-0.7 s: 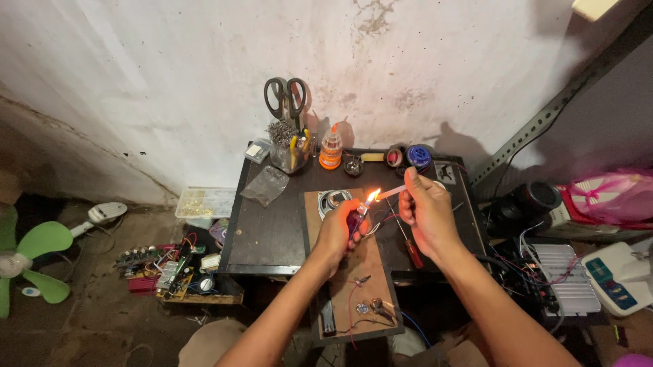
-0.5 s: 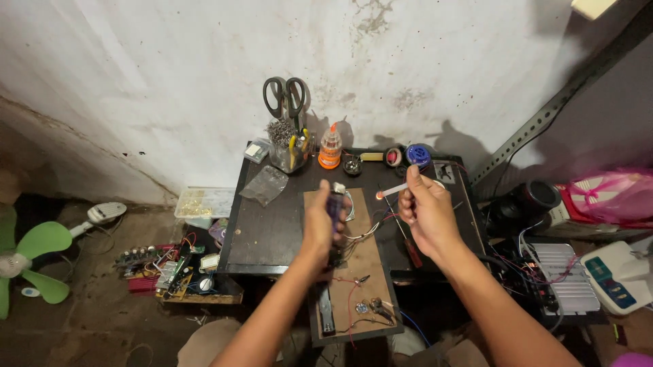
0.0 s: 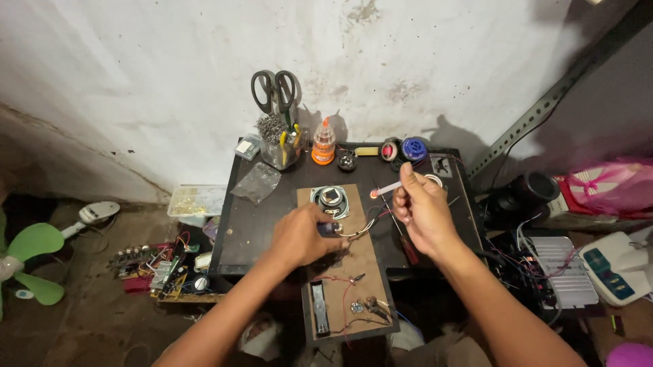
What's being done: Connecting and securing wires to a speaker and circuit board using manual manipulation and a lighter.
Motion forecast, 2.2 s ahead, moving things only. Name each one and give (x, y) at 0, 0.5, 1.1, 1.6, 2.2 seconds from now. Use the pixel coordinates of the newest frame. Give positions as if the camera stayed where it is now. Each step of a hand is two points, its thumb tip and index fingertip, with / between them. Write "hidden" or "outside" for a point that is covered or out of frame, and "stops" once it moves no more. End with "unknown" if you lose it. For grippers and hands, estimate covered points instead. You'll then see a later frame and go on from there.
purple lighter: (329, 228) (330, 241) (327, 242) (328, 241) (331, 245)
translucent hot glue stick: (389, 189) (387, 187) (388, 196) (377, 203) (360, 220)
left hand: (339, 246)/(332, 226) (341, 249)/(339, 238) (342, 250)/(334, 239) (341, 250)/(337, 239) (338, 250)/(339, 242)
right hand: (408, 160)/(403, 191) (406, 161)/(399, 190) (405, 175)/(401, 197) (389, 177)/(389, 203) (365, 210)/(371, 218)

